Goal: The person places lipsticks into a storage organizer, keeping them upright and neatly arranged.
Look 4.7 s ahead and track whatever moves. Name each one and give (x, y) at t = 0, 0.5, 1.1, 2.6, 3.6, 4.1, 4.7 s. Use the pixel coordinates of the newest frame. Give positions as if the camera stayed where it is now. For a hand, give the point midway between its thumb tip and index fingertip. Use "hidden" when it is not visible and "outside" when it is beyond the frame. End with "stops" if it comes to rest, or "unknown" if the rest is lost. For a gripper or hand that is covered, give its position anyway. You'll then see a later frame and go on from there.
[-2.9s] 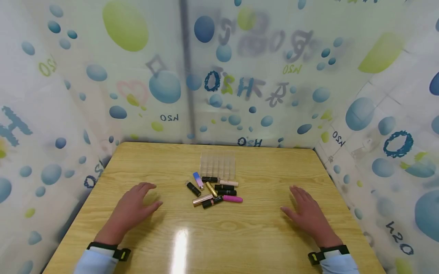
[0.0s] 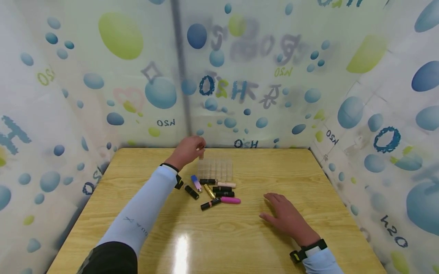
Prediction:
hot pink lipstick: (230, 200) (230, 200) (230, 200) (230, 200) (215, 155) (207, 153) (206, 157)
left hand: (201, 150) (202, 153) (183, 158) (150, 193) (148, 195) (144, 196) (144, 196)
right hand: (259, 205) (259, 205) (258, 204) (233, 202) (210, 154) (202, 151) (201, 154)

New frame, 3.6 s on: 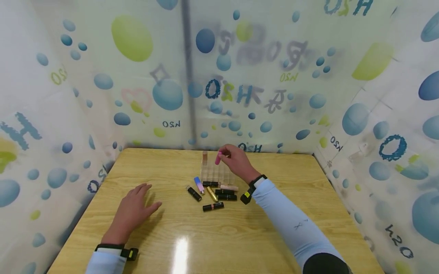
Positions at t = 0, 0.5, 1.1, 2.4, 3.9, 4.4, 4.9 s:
hot pink lipstick: (219, 158) (211, 156) stops
black lipstick with silver end: (195, 194) (195, 194) (195, 194) (195, 194) (195, 195) (209, 167) (215, 153)
right hand: (214, 156) (206, 153) (205, 156) (261, 191) (266, 194) stops

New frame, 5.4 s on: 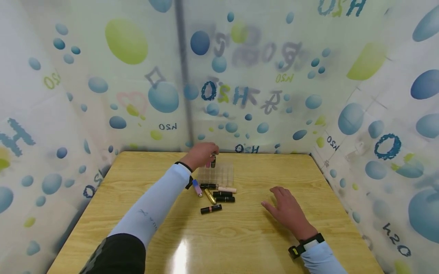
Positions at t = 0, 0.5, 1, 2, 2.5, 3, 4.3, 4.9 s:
plain black lipstick: (226, 199) (226, 199) (226, 199) (226, 199) (225, 200) (231, 181) (218, 161) (218, 161)
left hand: (213, 158) (202, 153) (158, 182) (154, 188) stops
right hand: (264, 197) (264, 198) (262, 199) (231, 199) (226, 202) (228, 176) (213, 157) (221, 158)

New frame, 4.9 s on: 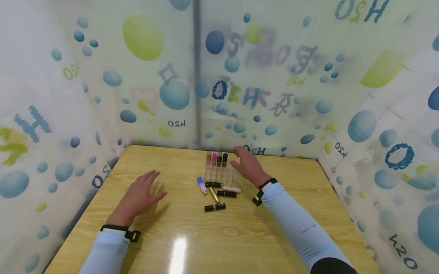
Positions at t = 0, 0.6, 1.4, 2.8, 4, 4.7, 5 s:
black lipstick with copper band: (215, 207) (215, 207) (215, 207) (232, 155) (231, 157) stops
left hand: (159, 182) (162, 184) (194, 203) (231, 154) (231, 155) (224, 152) (196, 161)
right hand: (228, 157) (257, 188) (257, 193) (263, 197) stops

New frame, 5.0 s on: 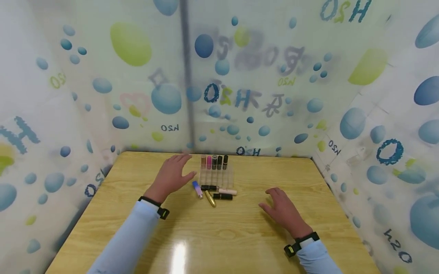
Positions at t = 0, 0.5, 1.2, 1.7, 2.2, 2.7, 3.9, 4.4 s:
slim cream lipstick: (228, 191) (228, 191) (228, 191) (229, 189) (238, 167) (230, 159) stops
left hand: (190, 165) (163, 189) stops
right hand: (260, 199) (259, 198) (233, 192) (230, 191) (234, 160) (226, 153) (234, 165) (257, 192)

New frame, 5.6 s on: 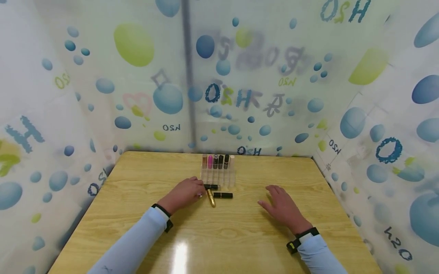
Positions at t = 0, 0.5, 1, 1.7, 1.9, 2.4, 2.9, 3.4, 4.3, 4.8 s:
blue and pink lipstick: (200, 194) (197, 188) (204, 162) (204, 168) stops
left hand: (199, 195) (199, 182) (201, 159) (202, 164) (202, 164) (187, 173) (171, 191) (173, 190) (210, 203) (211, 204)

